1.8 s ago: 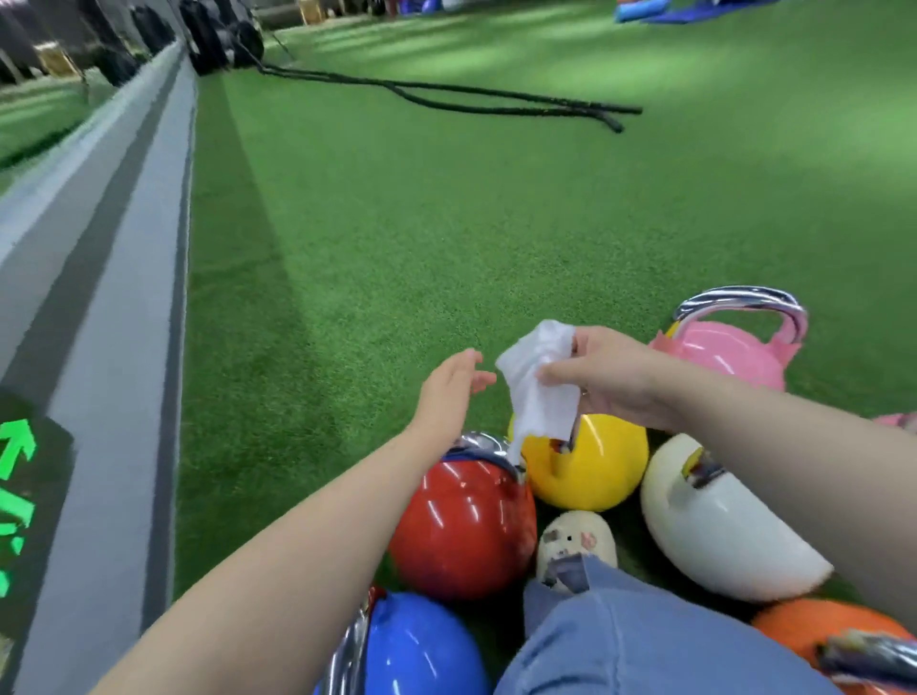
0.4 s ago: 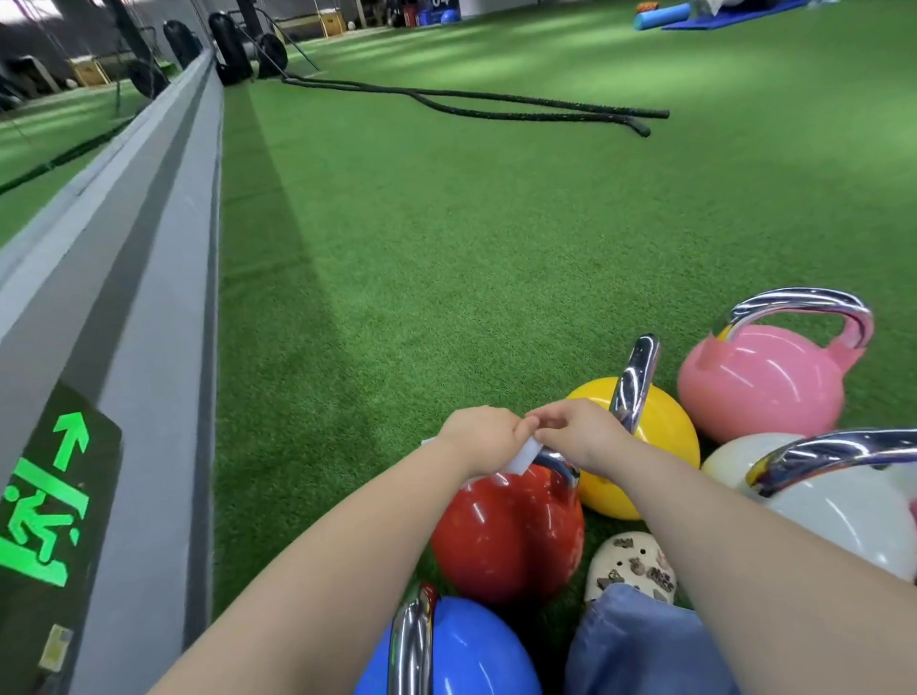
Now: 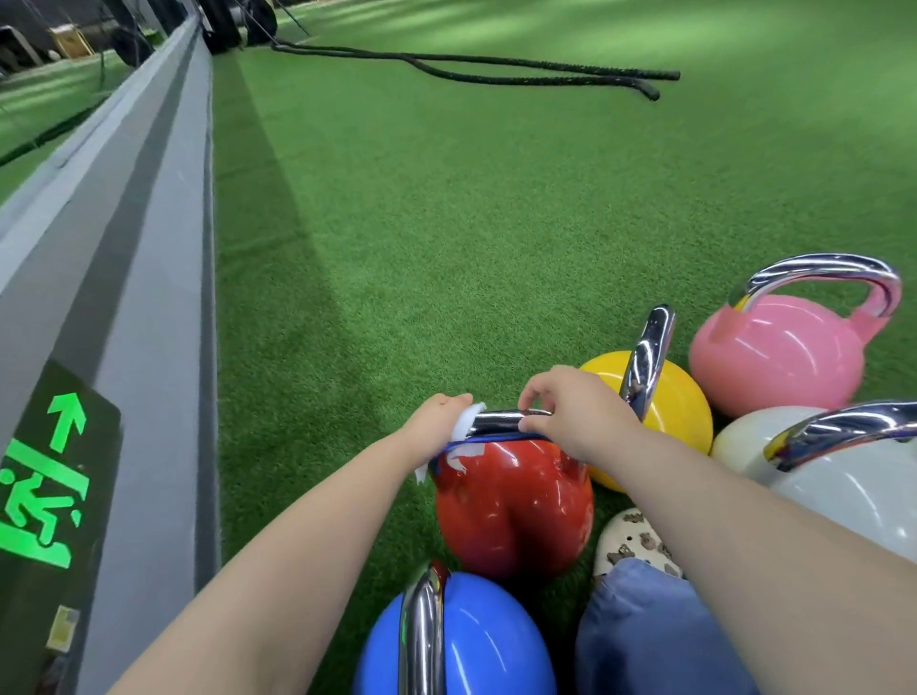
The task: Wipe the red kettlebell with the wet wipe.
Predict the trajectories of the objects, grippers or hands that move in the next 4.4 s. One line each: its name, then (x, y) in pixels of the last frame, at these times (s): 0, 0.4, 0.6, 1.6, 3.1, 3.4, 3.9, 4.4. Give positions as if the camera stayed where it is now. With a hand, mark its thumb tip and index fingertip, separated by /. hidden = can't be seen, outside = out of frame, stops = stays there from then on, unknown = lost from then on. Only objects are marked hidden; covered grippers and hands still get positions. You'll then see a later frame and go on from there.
white wet wipe: (461, 427) (430, 443) (428, 445) (478, 414) (546, 420) (523, 448) (566, 432) (522, 435)
left hand: (471, 393)/(471, 421) (442, 421)/(455, 427) (446, 426)/(453, 430) (546, 402)/(545, 407) (498, 364)/(499, 353) (487, 359)/(488, 346) (488, 361)/(492, 354) (487, 364)/(492, 358)
right hand: (513, 420)/(518, 410) (509, 423)/(505, 401) (509, 422)/(503, 397) (633, 415)/(612, 402) (567, 391)/(564, 412) (509, 394)/(516, 420) (559, 416)/(555, 437) (520, 395)/(535, 421)

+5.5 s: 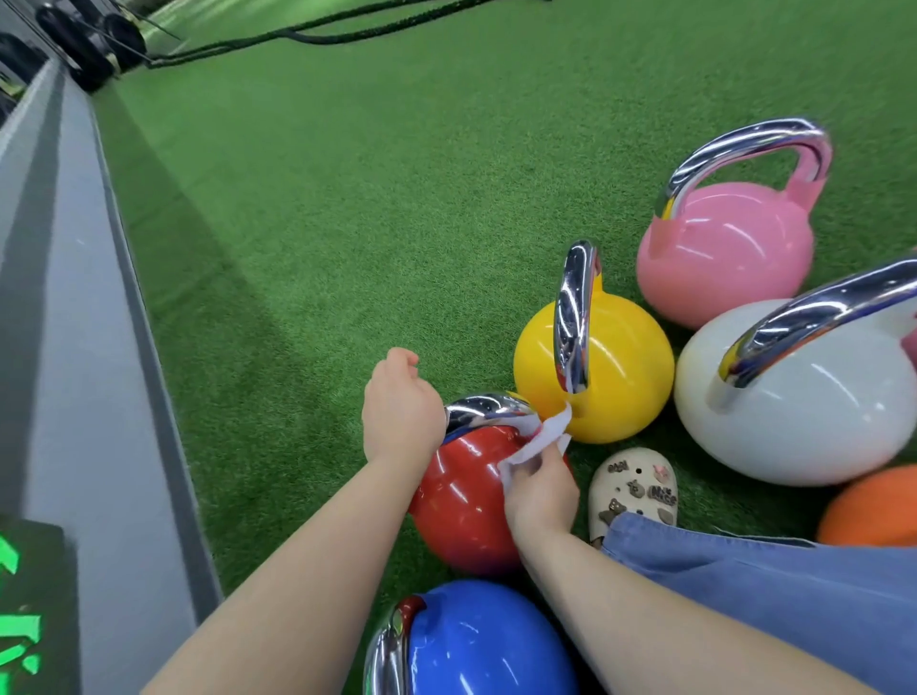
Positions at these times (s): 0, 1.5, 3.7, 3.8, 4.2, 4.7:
white wet wipe: (537, 441) (501, 414) hidden (453, 414) (496, 406) (459, 418)
left hand: (404, 380)/(412, 356) (400, 383)/(411, 358) (427, 344)/(455, 346) (427, 341)/(456, 346) (411, 345)/(449, 340) (396, 344)/(422, 336)
right hand: (527, 460)/(532, 441) (502, 412)/(506, 394) unknown

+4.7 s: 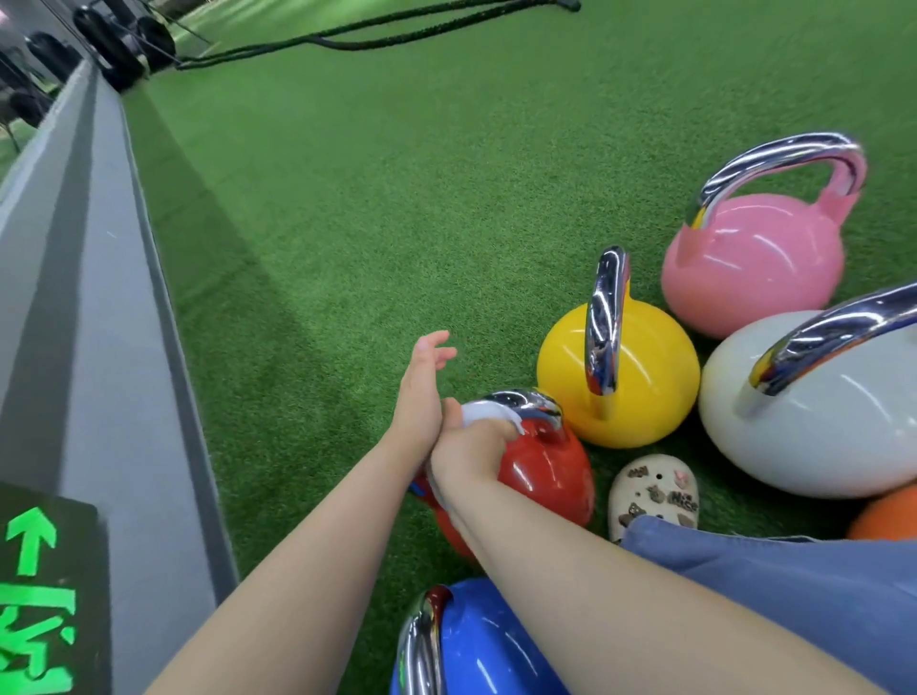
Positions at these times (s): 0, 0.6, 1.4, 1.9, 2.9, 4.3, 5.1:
white wet wipe: (487, 416) (452, 419) (531, 399) (502, 408) (495, 410) (417, 473) (425, 448)
left hand: (432, 340)/(455, 334) (505, 407)/(508, 372) (534, 413)/(503, 386) (511, 397)/(515, 379) (469, 415)/(471, 400) (436, 450)/(425, 445) (465, 397)/(470, 448)
right hand: (450, 399)/(493, 428) (554, 393)/(506, 398) (613, 422)/(582, 415) (600, 438)/(568, 431) (524, 503)/(494, 468) (524, 490)/(484, 461) (521, 481)/(479, 461)

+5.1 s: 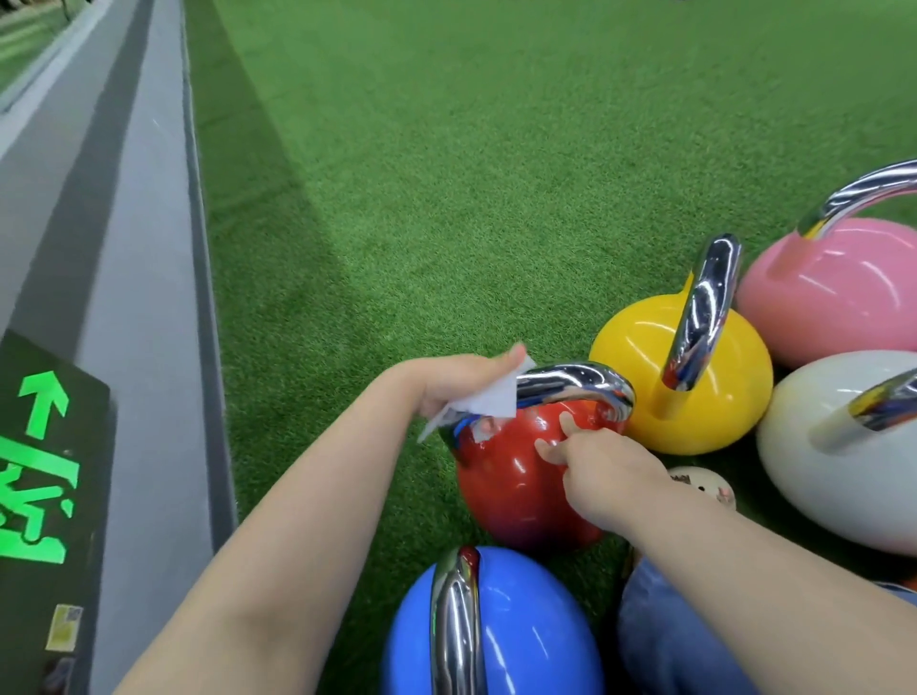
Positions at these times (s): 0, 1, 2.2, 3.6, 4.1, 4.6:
white wet wipe: (484, 401) (450, 442) (455, 435) hidden hidden (581, 447)
left hand: (544, 356)/(529, 413) (443, 404)/(467, 402) (482, 454)/(480, 429) unknown
right hand: (574, 460)/(526, 430) (567, 464)/(523, 422) (558, 474)/(527, 419) (651, 450)/(634, 435) (667, 446)/(654, 448) (641, 461)/(625, 453)

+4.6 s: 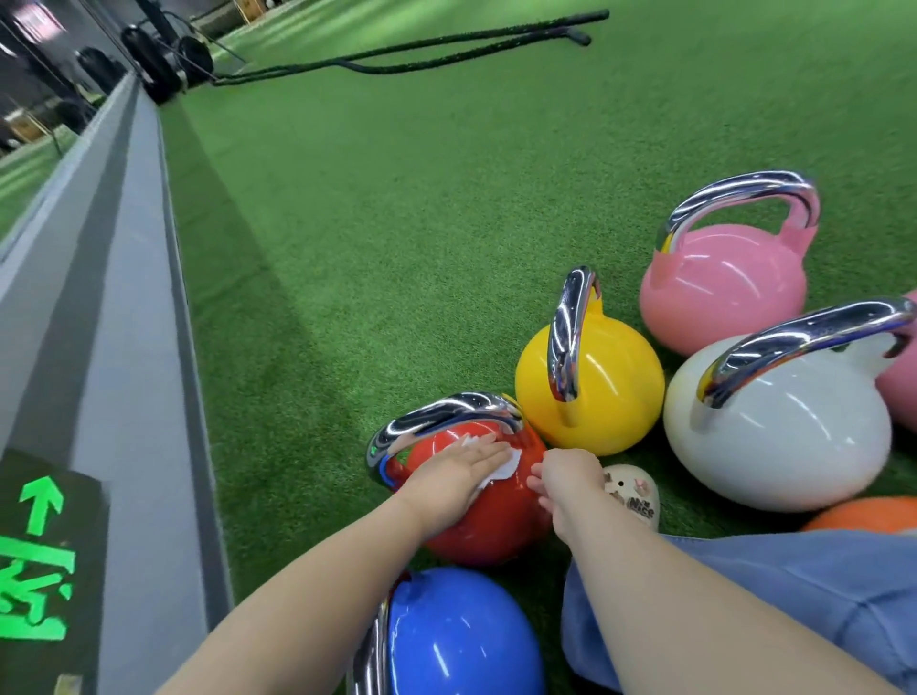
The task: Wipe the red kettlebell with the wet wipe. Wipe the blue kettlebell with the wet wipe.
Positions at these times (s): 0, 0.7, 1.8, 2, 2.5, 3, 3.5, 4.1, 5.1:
white wet wipe: (497, 464) (269, 660) (385, 591) (385, 569) (376, 612) (396, 573) (386, 559) (332, 672) (346, 647)
blue kettlebell: (451, 636) (451, 636) (451, 636) (451, 636) (451, 636) (451, 636) (451, 681) outside outside
left hand: (486, 476)/(503, 450) (264, 617)/(325, 572) (395, 634)/(399, 554) (408, 622)/(426, 579) (370, 566)/(383, 587) (405, 517)/(395, 579) (364, 521)/(388, 562) (311, 627)/(333, 652) (375, 641)/(359, 620)
right hand: (542, 467)/(536, 462) (417, 565)/(409, 578) (425, 623)/(409, 619) (438, 616)/(422, 614) (445, 611)/(426, 614) (444, 610)/(434, 621) outside outside/(359, 664) outside/(416, 687)

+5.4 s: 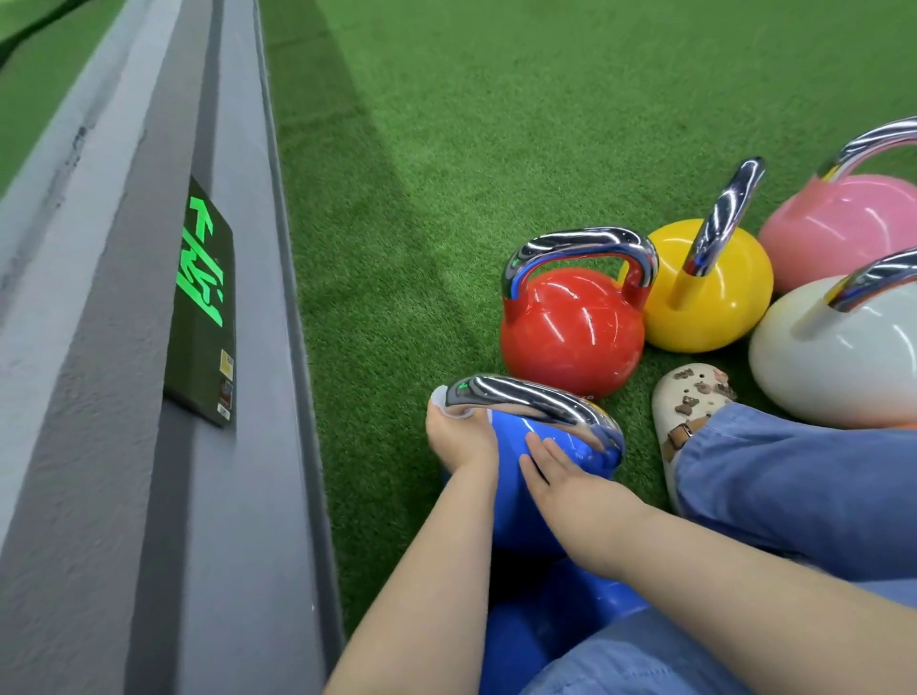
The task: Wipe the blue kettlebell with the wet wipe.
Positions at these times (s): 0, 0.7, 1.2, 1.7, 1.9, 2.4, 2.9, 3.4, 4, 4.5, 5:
white wet wipe: (444, 401) (449, 396) (465, 421) (500, 410) (523, 417) (572, 432) (567, 430) (581, 438) (601, 455) (612, 468) (602, 462)
left hand: (472, 403)/(452, 386) (477, 410)/(466, 383) (483, 425)/(471, 405) (527, 454)/(528, 440) (606, 448)/(548, 449) (626, 395)/(566, 423) (611, 434)/(594, 425) (566, 498)/(550, 490) (611, 549)/(597, 544) (570, 326)/(565, 341) (578, 337)/(572, 349)
right hand: (558, 499)/(520, 437) (570, 500)/(521, 440) (566, 499)/(521, 439) (573, 523)/(535, 500) (626, 425)/(607, 434) (685, 378)/(664, 384) (698, 382)/(672, 384) (707, 391)/(677, 393) (644, 454)/(615, 459) (614, 466)/(590, 448) (574, 464)/(580, 451)

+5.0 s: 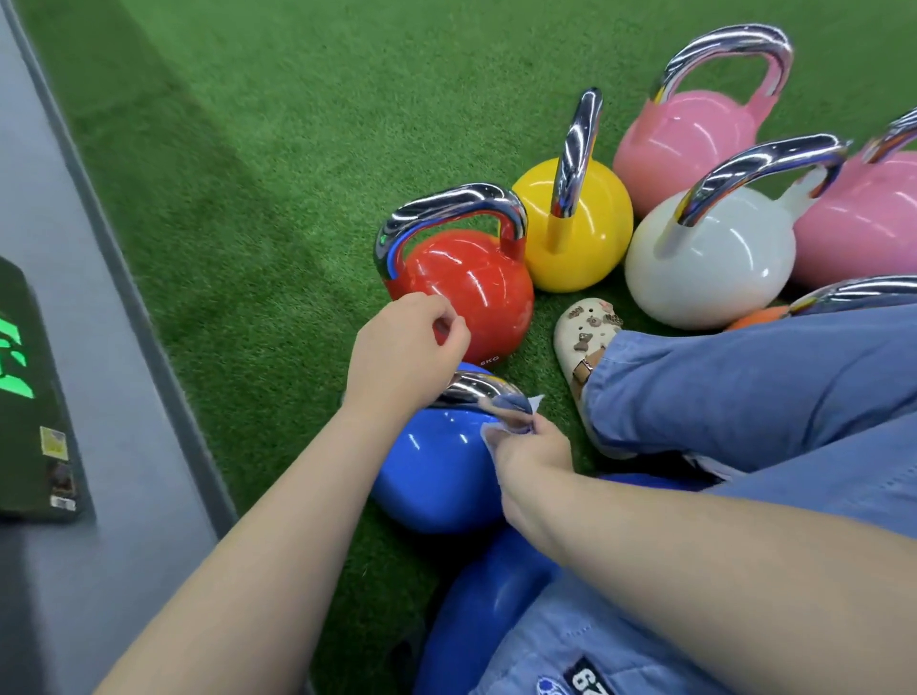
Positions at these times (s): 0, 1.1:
white wet wipe: (516, 421) (489, 456)
right hand: (490, 432)/(494, 416) (493, 453)/(493, 437)

